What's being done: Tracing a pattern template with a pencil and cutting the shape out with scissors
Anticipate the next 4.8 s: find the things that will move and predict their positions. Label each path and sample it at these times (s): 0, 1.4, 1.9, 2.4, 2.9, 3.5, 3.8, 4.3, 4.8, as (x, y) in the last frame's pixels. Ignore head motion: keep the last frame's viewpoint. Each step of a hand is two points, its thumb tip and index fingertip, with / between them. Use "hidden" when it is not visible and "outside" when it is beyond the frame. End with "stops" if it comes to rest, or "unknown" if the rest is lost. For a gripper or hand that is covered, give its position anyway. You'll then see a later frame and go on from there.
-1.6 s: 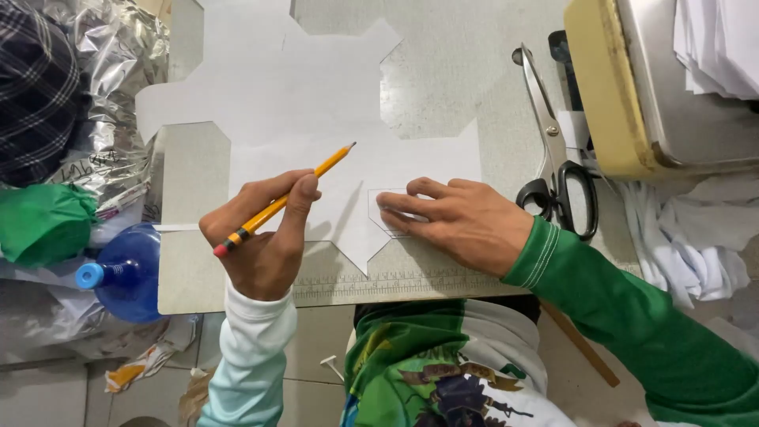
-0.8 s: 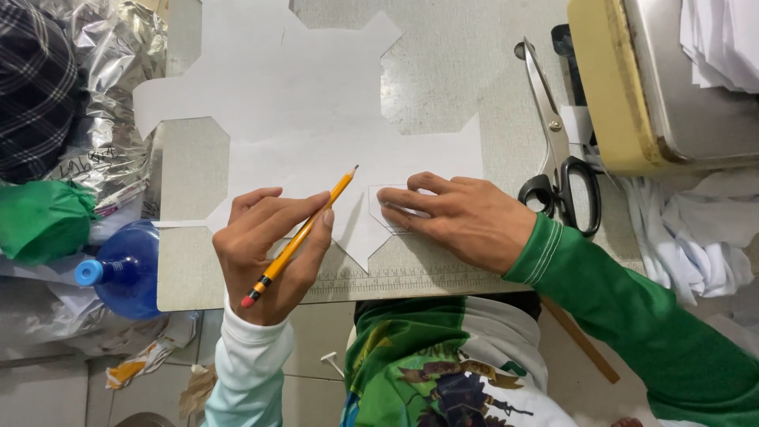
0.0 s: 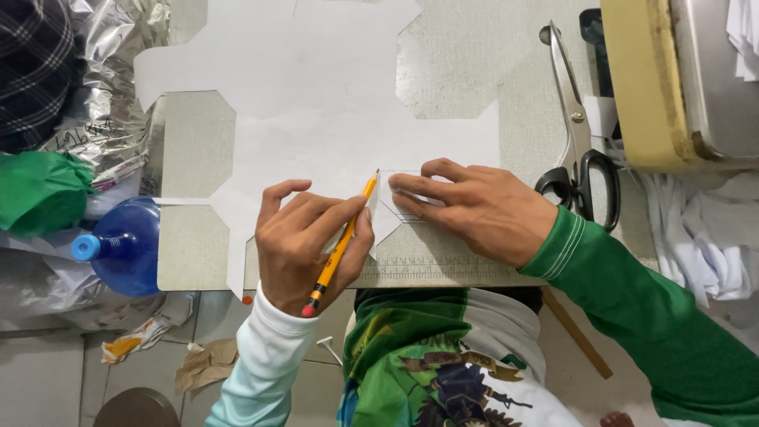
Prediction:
yellow pencil: (342, 243) (356, 279) (322, 279) (315, 269) (283, 222) (307, 215) (316, 215) (320, 202) (299, 181)
left hand: (361, 205)/(363, 208) (367, 236)/(371, 240) (339, 231)/(345, 230) (354, 221)/(339, 216) (348, 215)/(343, 209) (372, 220)/(362, 221) (378, 226)/(369, 224) (374, 214)/(367, 216) (355, 191)/(349, 195)
right hand: (443, 205)/(396, 196) (453, 201)/(396, 196) (451, 202)/(401, 198) (448, 202)/(401, 199) (447, 201)/(402, 199) (457, 195)/(401, 200) stops

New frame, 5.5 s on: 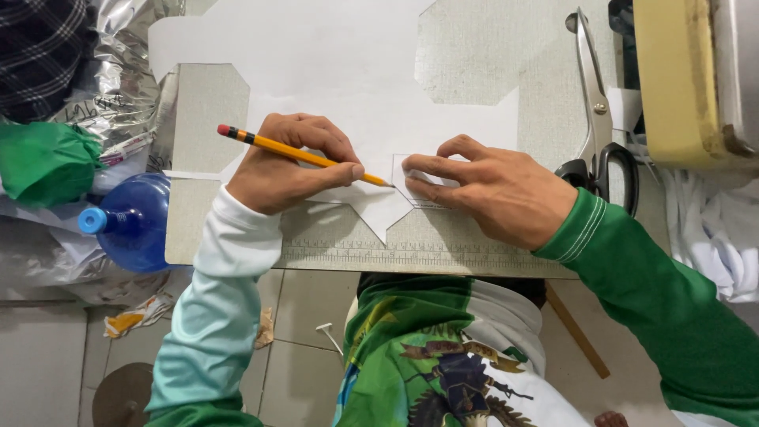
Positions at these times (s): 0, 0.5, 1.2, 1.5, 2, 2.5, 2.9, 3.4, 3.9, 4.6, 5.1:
yellow pencil: (306, 158) (331, 176) (302, 147) (276, 153) (368, 49) (371, 50) (389, 63) (378, 56) (395, 68) stops
small white paper template: (454, 181) (454, 181) (454, 181) (454, 181) (452, 182) (466, 148) (459, 152) (456, 159) (454, 134) (462, 129) (462, 128)
left hand: (365, 171)/(353, 173) (386, 191)/(375, 194) (358, 158)/(351, 164) (335, 131)/(342, 115) (404, 95)/outside (413, 93)/outside (430, 139)/(406, 0) (420, 100)/outside (428, 116)/(418, 26) (429, 131)/(420, 29) (426, 126)/(417, 32)
right hand: (473, 182)/(412, 180) (475, 182)/(411, 182) (477, 181)/(410, 182) (467, 182)/(410, 181) (447, 185)/(415, 189) (441, 137)/(475, 103) (441, 132)/(459, 87) (446, 151)/(483, 118) (464, 129)/(499, 114) (503, 137)/(500, 110) (506, 131)/(502, 107)

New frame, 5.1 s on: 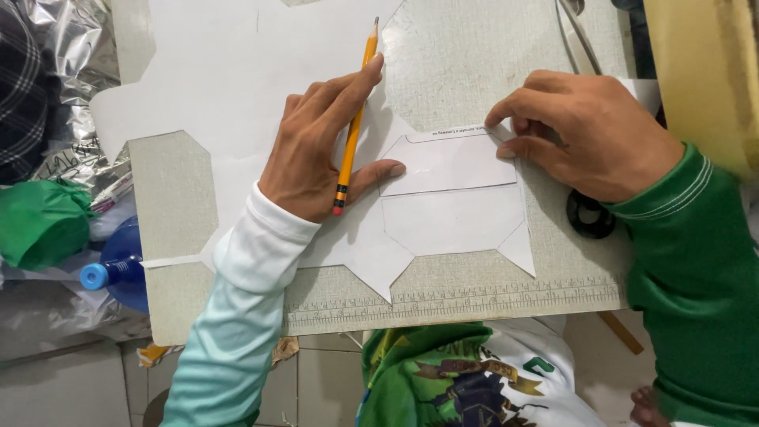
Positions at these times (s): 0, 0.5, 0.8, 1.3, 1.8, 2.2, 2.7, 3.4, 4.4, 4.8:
yellow pencil: (357, 116) (357, 116) (359, 115) (360, 116) (361, 117) (359, 120) (359, 118) (366, 120) (424, 180) (430, 186)
left hand: (405, 168)/(376, 67) (408, 172)/(376, 67) (409, 171)/(377, 66) (411, 171)/(379, 67) (411, 172)/(380, 67) (411, 173)/(378, 70) (413, 172)/(379, 69) (410, 170)/(386, 74) (437, 174)/(471, 146) (440, 179)/(466, 165)
right hand: (500, 151)/(492, 124) (499, 170)/(495, 125) (500, 172)/(496, 125) (501, 172)/(494, 125) (503, 174)/(495, 127) (506, 171)/(497, 125) (507, 171)/(496, 124) (507, 154)/(467, 152) (496, 155)/(466, 160) (497, 158)/(464, 158)

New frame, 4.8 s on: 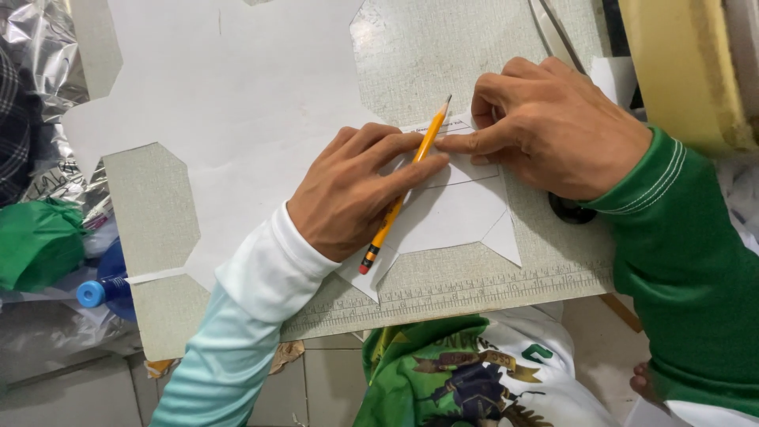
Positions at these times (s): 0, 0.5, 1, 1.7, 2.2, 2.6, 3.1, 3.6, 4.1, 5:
yellow pencil: (407, 184) (414, 187) (425, 184) (493, 164) (490, 248) (443, 235) (448, 230) (452, 230) (630, 250) (588, 229)
left hand: (416, 176)/(441, 160) (410, 177)/(446, 176) (423, 187)/(449, 171) (453, 243)/(453, 178) (459, 235)/(455, 176) (428, 204)/(456, 178) (444, 203)/(483, 166) (439, 220)/(486, 171) (470, 226)/(484, 170) (472, 229)/(482, 171)
right hand: (476, 150)/(442, 152) (474, 148)/(448, 153) (463, 134)/(434, 119) (586, 175)/(557, 141) (569, 269)/(550, 233) (524, 224)/(495, 207) (523, 227)/(506, 212) (528, 224)/(515, 208) (558, 185)/(553, 143) (525, 175)/(533, 166)

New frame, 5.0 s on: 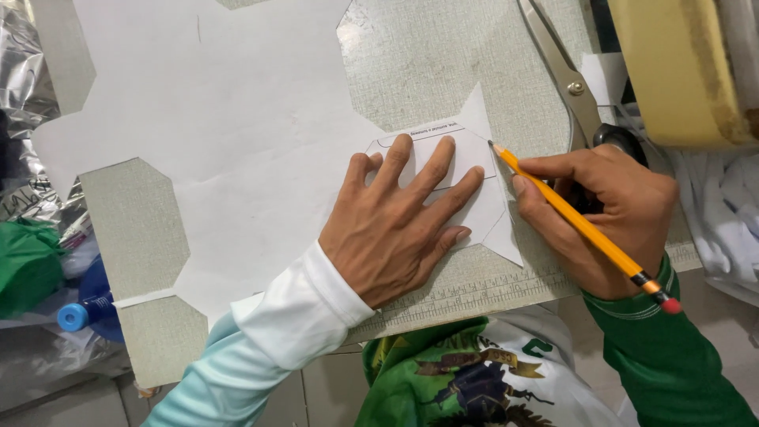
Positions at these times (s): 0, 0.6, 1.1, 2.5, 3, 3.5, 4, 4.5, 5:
yellow pencil: (582, 225) (663, 289) (589, 223) (609, 187) (581, 153) (598, 168) (618, 182) (601, 180) (627, 189)
left hand: (467, 230)/(475, 172) (474, 248)/(470, 173) stops
right hand: (518, 173)/(525, 164) (574, 237)/(592, 209) (519, 178)/(526, 161) (514, 166)/(522, 136) (506, 138)/(499, 126) (518, 148)/(505, 134) (541, 158)/(530, 136) (522, 162)/(512, 140) (541, 172)/(535, 140)

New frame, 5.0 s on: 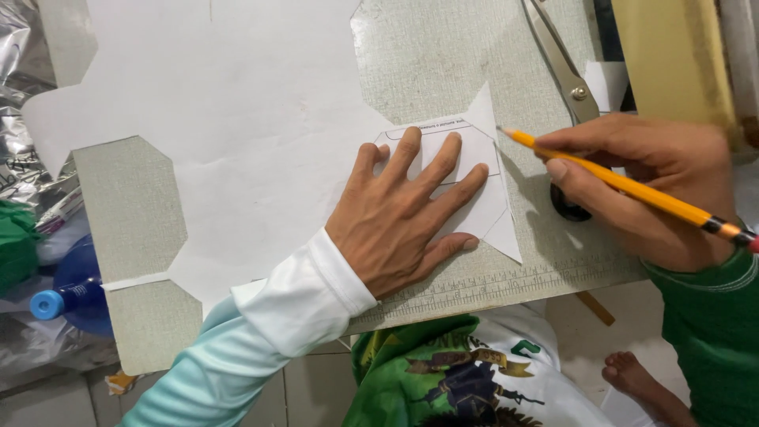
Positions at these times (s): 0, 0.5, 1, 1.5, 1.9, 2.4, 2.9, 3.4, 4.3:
yellow pencil: (630, 186) (523, 128) (508, 144) (499, 145) (498, 148) (504, 141) (523, 24) (498, 39) (501, 59)
left hand: (476, 242)/(478, 167) (475, 246)/(474, 172) (479, 242)/(476, 172) (481, 237)/(477, 167) (489, 250)/(481, 166) (491, 257)/(482, 167) (491, 271)/(483, 165) (507, 272)/(497, 164) (494, 272)/(480, 164)
right hand: (548, 168)/(543, 136) (464, 121)/(462, 114) (464, 140)/(459, 134) (470, 141)/(456, 133) (466, 146)/(452, 138) (473, 141)/(454, 130) (439, 52)/(450, 49) (446, 38)/(446, 54) (434, 84)/(464, 81)

